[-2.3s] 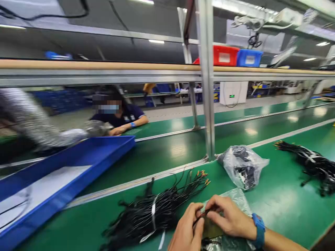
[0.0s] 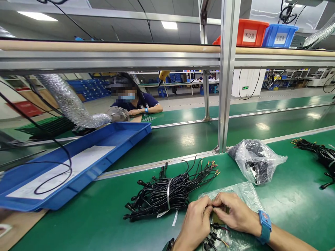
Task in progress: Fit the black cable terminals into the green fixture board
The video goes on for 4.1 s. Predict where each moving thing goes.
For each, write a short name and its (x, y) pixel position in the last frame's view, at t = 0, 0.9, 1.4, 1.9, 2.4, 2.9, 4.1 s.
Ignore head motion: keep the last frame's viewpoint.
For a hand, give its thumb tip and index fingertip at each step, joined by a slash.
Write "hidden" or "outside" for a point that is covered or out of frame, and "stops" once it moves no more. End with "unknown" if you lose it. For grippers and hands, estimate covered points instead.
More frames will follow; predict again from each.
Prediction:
left hand: (208, 206)/(209, 215) (210, 204)/(213, 208) (208, 202)/(210, 212) (208, 202)/(210, 213) (209, 202)/(210, 211) (208, 204)/(208, 214) (209, 195)/(212, 197)
right hand: (217, 210)/(216, 213) (219, 207)/(217, 207) (217, 208)/(217, 209) (215, 209)/(215, 211) (217, 207)/(216, 208) (216, 209)/(215, 211) (250, 172)/(249, 173)

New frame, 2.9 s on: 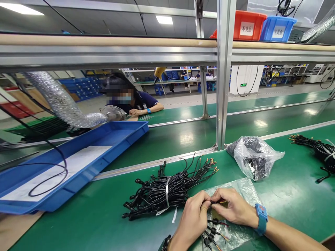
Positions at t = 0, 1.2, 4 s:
black cable with stripped wire ends: hidden (215, 191) (215, 201)
left hand: (207, 200)/(207, 210) (208, 191)/(211, 193) (206, 197)/(207, 207)
right hand: (215, 205)/(214, 207) (249, 168)/(247, 169) (223, 186)/(223, 188)

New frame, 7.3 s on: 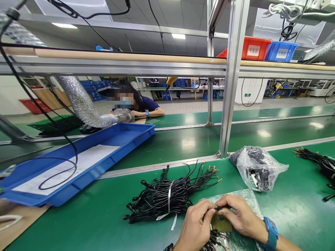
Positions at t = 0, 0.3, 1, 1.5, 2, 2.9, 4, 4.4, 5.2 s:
left hand: (213, 206)/(214, 219) (212, 208)/(210, 224) (212, 208)/(208, 222) (210, 210)/(209, 221) (211, 208)/(212, 215) (208, 211)/(208, 220) (210, 205)/(210, 215) (210, 214)/(211, 221) (208, 200)/(213, 191)
right hand: (219, 210)/(217, 211) (217, 214)/(214, 219) (218, 214)/(214, 217) (216, 215)/(214, 218) (217, 210)/(214, 209) (215, 215)/(213, 220) (214, 215)/(210, 207) (250, 171)/(251, 179) (250, 176)/(247, 175)

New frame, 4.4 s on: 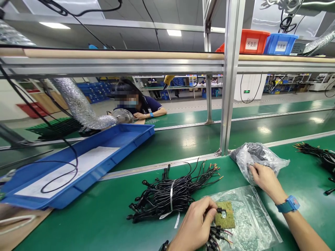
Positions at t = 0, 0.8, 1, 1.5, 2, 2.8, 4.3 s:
black cable with stripped wire ends: hidden hidden hidden (216, 211) (218, 210) (219, 208) (220, 205)
left hand: (213, 210)/(214, 218) (211, 197)/(215, 188) (212, 196)/(215, 199) (206, 209)/(211, 217) (207, 209)/(213, 218) (210, 208)/(216, 213) (219, 206)/(220, 213)
right hand: (251, 167)/(252, 175) (251, 172)/(249, 171) (252, 173)/(250, 172) (251, 172)/(248, 172) (254, 168)/(252, 166) (228, 191)/(225, 192) (223, 204)/(219, 204)

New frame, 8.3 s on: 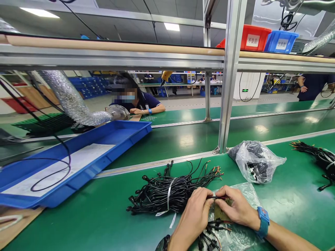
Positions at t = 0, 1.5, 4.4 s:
left hand: (210, 198)/(213, 203) (209, 197)/(211, 206) (220, 208)/(219, 211)

